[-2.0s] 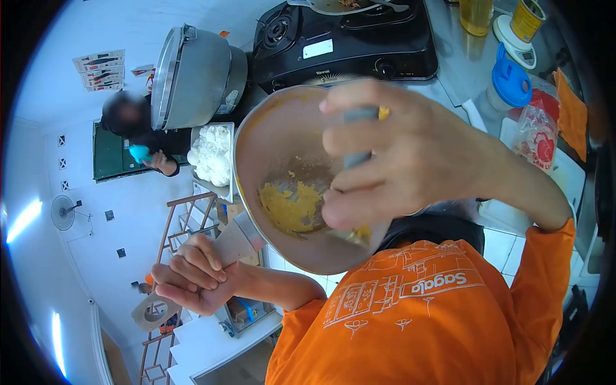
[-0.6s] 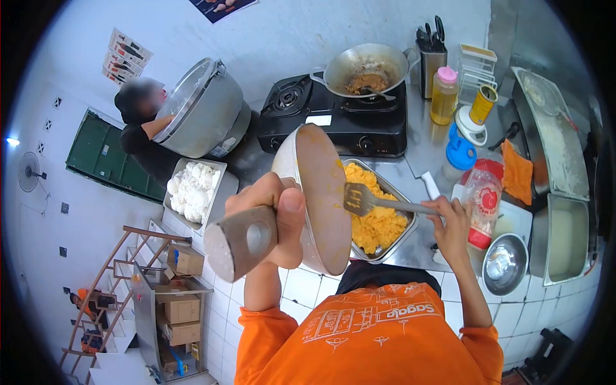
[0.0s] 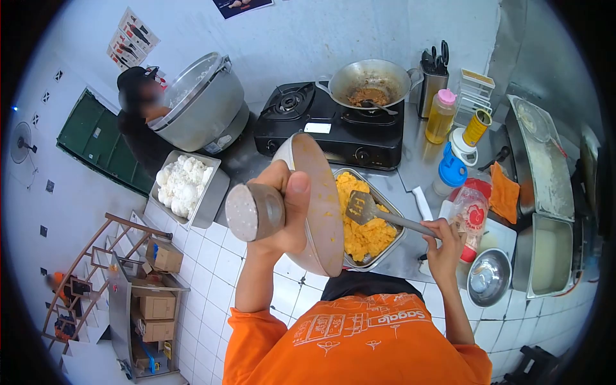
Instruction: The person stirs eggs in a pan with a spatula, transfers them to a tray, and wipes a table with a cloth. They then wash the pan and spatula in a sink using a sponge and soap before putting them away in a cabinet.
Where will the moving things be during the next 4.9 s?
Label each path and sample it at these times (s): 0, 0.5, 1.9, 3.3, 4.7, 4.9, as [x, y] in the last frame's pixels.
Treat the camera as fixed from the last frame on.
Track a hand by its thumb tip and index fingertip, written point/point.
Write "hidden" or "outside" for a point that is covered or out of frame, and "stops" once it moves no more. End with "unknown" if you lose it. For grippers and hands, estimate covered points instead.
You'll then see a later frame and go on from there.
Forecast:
beige frying pan: [310, 204] [278, 212] [246, 271] [250, 284] hidden outside
gray slotted spatula: [387, 218] [399, 219] [399, 217] [386, 233] hidden outside
left hand: [301, 173]/[278, 203] [172, 198]/[187, 222] [142, 276]/[157, 288] [145, 315]/[164, 325] unknown
right hand: [428, 234]/[426, 224] [438, 233]/[442, 221] [425, 206]/[418, 187] [412, 244]/[415, 231] unknown

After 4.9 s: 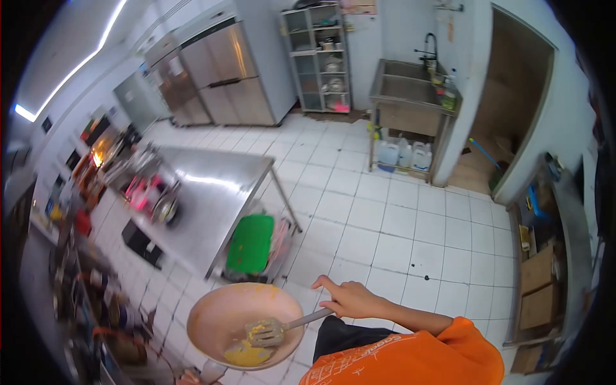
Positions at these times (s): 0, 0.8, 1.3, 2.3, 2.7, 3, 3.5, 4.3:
beige frying pan: [245, 325] [389, 63] [407, 85] [412, 120] [412, 116] [412, 110] stops
gray slotted spatula: [291, 324] [401, 89] [416, 101] [417, 112] stops
small steel container: hidden hidden hidden [410, 88] [410, 88] [410, 88] [410, 88] [405, 52]
left hand: outside [374, 51]/[375, 56] [394, 72]/[396, 75] [381, 115]/[383, 116] [389, 108]/[390, 112] [406, 68]/[405, 68] [404, 92]/[403, 91] [403, 62]/[407, 60]
right hand: [323, 306]/[319, 292] [412, 82]/[416, 80] [417, 93]/[419, 92] [426, 72]/[425, 67] [425, 75]/[423, 69] [432, 73]/[432, 70] [432, 75]/[434, 72] [428, 69]/[430, 70]

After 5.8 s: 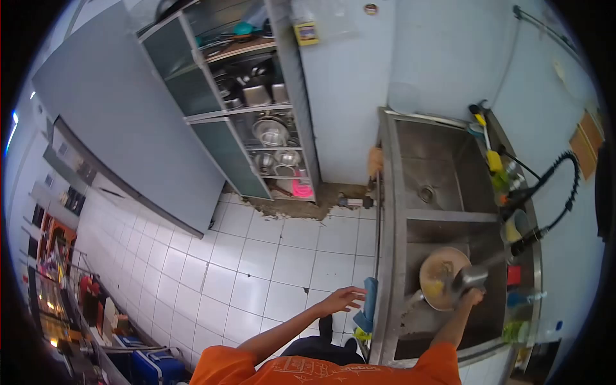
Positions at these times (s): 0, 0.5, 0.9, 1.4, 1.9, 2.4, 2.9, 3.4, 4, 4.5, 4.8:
small steel container: [469, 281] [456, 261] [273, 97] hidden hidden hidden hidden hidden hidden hidden hidden
blue soap bottle: [517, 299] [517, 299] [517, 299] [517, 299] [517, 299] [521, 299] [486, 282] [482, 259] [481, 261] stops
white soap pump with tube: [539, 295] [539, 295] [539, 295] [539, 295] [539, 295] [542, 294] [523, 276] [530, 283] [530, 257] [530, 250] [530, 249]
left hand: [359, 293]/[366, 292] [388, 258]/[397, 239] [289, 112]/[271, 111] [282, 77]/[276, 72] [370, 149]/[373, 147] [502, 266]/[499, 273] [496, 283]/[508, 267] [492, 261]/[504, 244] [490, 264]/[503, 246] [487, 266]/[502, 247] [486, 267]/[499, 249]
right hand: [477, 283]/[477, 286] [472, 257]/[478, 256] [286, 110]/[295, 95] [398, 187]/[413, 181] [500, 261]/[499, 264] [531, 290]/[539, 302] [521, 264]/[527, 277] [538, 277]/[540, 292] [524, 244]/[535, 254] [521, 240]/[533, 250] [521, 238]/[535, 247]

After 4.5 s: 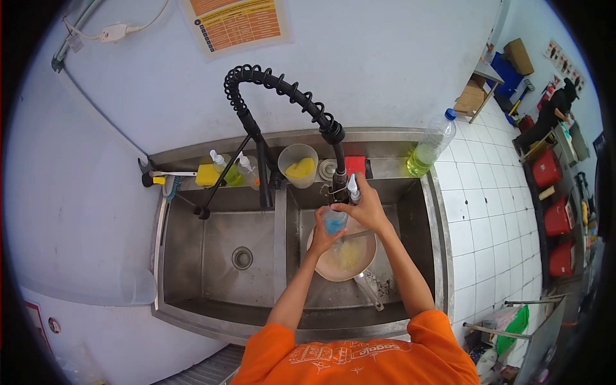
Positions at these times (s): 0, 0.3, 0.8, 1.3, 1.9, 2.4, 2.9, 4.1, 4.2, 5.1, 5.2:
blue soap bottle: [335, 221] [336, 221] [335, 220] [333, 238] [298, 181] [293, 155] [287, 138] [361, 231] [360, 231] [175, 230] [166, 204]
white soap pump with tube: [353, 189] [352, 187] [351, 187] [379, 195] [409, 224] [417, 236] [413, 239] [433, 211] [429, 211] [154, 220] [151, 195]
left hand: [347, 229]/[326, 206] [348, 230]/[326, 207] [347, 229]/[326, 207] [338, 244]/[324, 223] [283, 163]/[309, 168] [282, 147]/[303, 147] [277, 129]/[307, 141] [364, 242]/[348, 219] [364, 243]/[347, 221] [199, 224]/[175, 218] [188, 201]/[167, 195]
right hand: [336, 205]/[354, 181] [333, 203]/[351, 178] [333, 204]/[350, 179] [354, 210]/[374, 181] [389, 227]/[405, 211] [398, 236]/[408, 227] [400, 238]/[401, 233] [426, 208]/[420, 202] [423, 208]/[417, 202] [327, 280]/[336, 266] [325, 296]/[335, 286]

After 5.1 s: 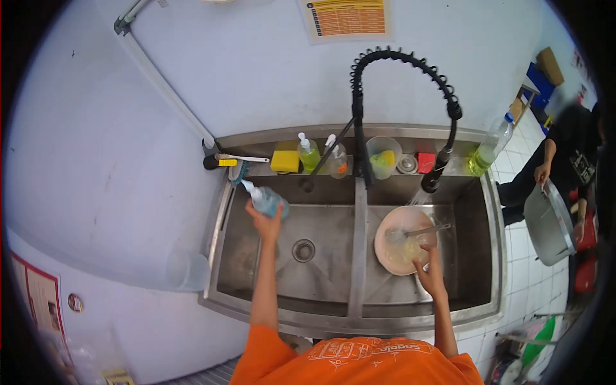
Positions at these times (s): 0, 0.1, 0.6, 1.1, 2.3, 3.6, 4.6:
blue soap bottle: [269, 203] [257, 178] [259, 161] stops
white soap pump with tube: [251, 189] [241, 166] [250, 143] stops
left hand: [283, 204]/[255, 197] [268, 182]/[244, 174] [267, 173]/[245, 165] [314, 350]/[316, 346] outside [495, 345]/[493, 338] [430, 162]/[413, 157]
right hand: [415, 261]/[424, 247] [410, 279]/[419, 268] [395, 358]/[409, 352] outside outside [528, 335]/[532, 332] [497, 193]/[493, 186]

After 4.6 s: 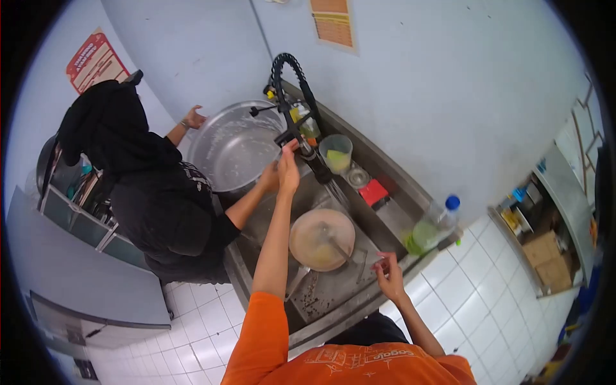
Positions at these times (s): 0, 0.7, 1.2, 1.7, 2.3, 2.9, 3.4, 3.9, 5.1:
translucent plastic cup: [336, 153] [336, 150] [328, 180] [321, 202] [328, 212] [331, 213] [331, 206] [325, 205] [354, 163]
yellow-green sponge: [337, 159] [337, 159] [330, 184] [323, 205] [314, 212] [316, 212] [315, 213] [314, 215] [349, 170]
left hand: [290, 145]/[294, 138] [294, 133]/[282, 115] [288, 126]/[287, 119] [316, 213]/[313, 209] [310, 215]/[307, 201] [311, 214]/[306, 200] [310, 208]/[307, 195] [305, 209]/[303, 198] [338, 248]/[333, 252]
right hand: [379, 265]/[381, 254] [342, 172]/[341, 155] [338, 191]/[334, 180] [330, 214]/[328, 206] [318, 229]/[317, 216] [313, 221]/[313, 213] [313, 218]/[312, 208] [307, 218]/[312, 210] [347, 164]/[342, 159]

